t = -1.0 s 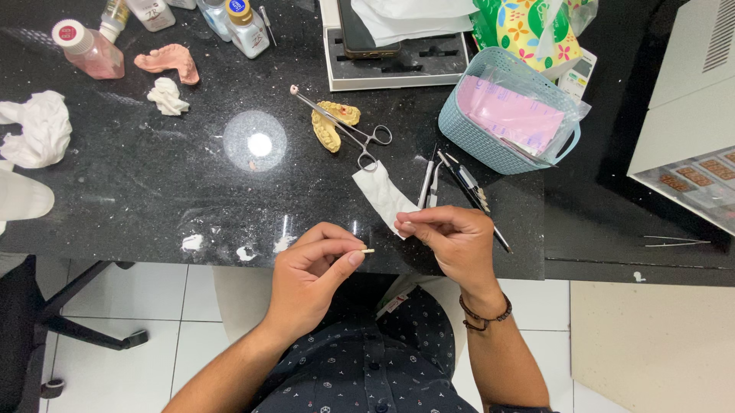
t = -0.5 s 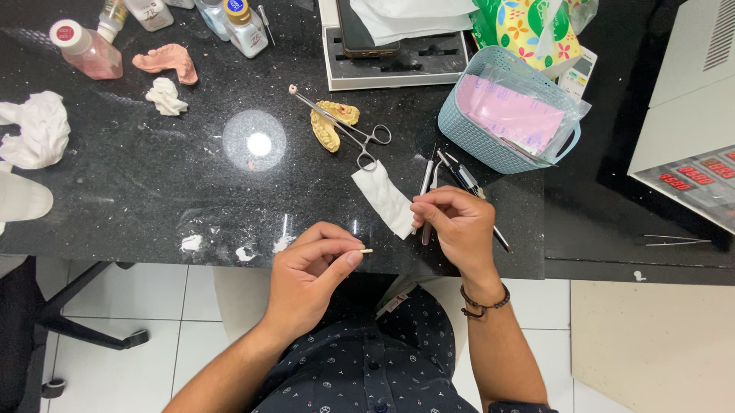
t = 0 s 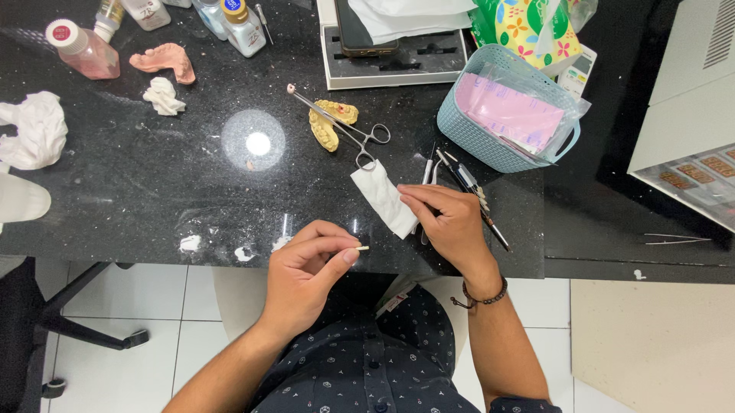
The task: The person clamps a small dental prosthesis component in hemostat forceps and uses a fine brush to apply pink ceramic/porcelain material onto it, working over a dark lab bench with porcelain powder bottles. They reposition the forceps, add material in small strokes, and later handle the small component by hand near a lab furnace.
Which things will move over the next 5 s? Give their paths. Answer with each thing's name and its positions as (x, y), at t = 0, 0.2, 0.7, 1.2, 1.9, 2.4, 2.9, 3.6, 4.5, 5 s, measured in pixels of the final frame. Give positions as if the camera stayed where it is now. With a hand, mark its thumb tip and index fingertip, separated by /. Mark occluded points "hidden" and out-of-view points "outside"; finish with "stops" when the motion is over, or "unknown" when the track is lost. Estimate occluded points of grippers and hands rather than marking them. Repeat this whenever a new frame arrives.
small cream-colored dental peg: (362, 248) (361, 247) (360, 247) (357, 244) (354, 243) (357, 243) (373, 250) (381, 261) (389, 265) (394, 270)
left hand: (353, 255)/(358, 248) (351, 255)/(357, 248) (350, 254)/(356, 247) (348, 253)/(353, 246) (345, 250)/(350, 242) (347, 249)/(353, 241) (365, 254)/(364, 245) (374, 264)/(372, 254) (387, 273)/(387, 266) (383, 271)/(381, 263)
right hand: (406, 197)/(404, 187) (407, 196)/(407, 188) (395, 209)/(399, 204) (412, 196)/(418, 189) (403, 195)/(409, 189) (408, 195)/(414, 204) (383, 253)/(386, 238) (387, 265)/(391, 254) (400, 272)/(396, 267) (433, 260)/(428, 253)

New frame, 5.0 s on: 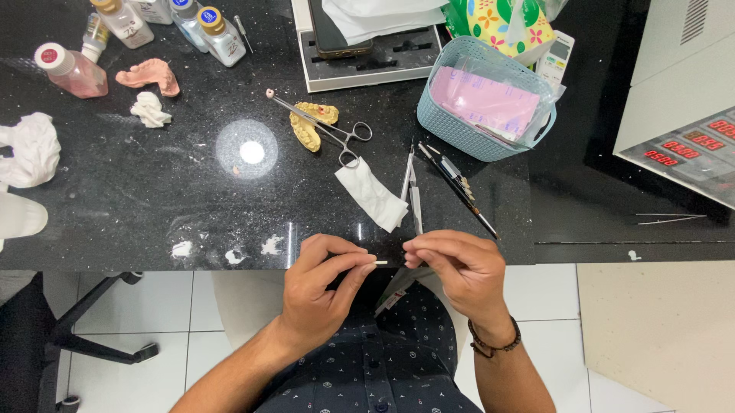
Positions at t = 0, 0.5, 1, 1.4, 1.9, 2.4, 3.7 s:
small cream-colored dental peg: (380, 263) (387, 276) (395, 288) (402, 306) (442, 321) (458, 309) (461, 297)
left hand: (371, 265)/(367, 257) (383, 279)/(380, 272) (383, 300)/(383, 282) (397, 307)/(394, 301) (435, 329)/(441, 311) (445, 315)/(456, 294) (457, 302)/(466, 286)
right hand: (421, 251)/(415, 245) (392, 279)/(397, 271) (402, 286)/(399, 287) (408, 307)/(409, 302) (448, 326)/(451, 325) (466, 315)/(469, 315) (458, 303)/(469, 300)

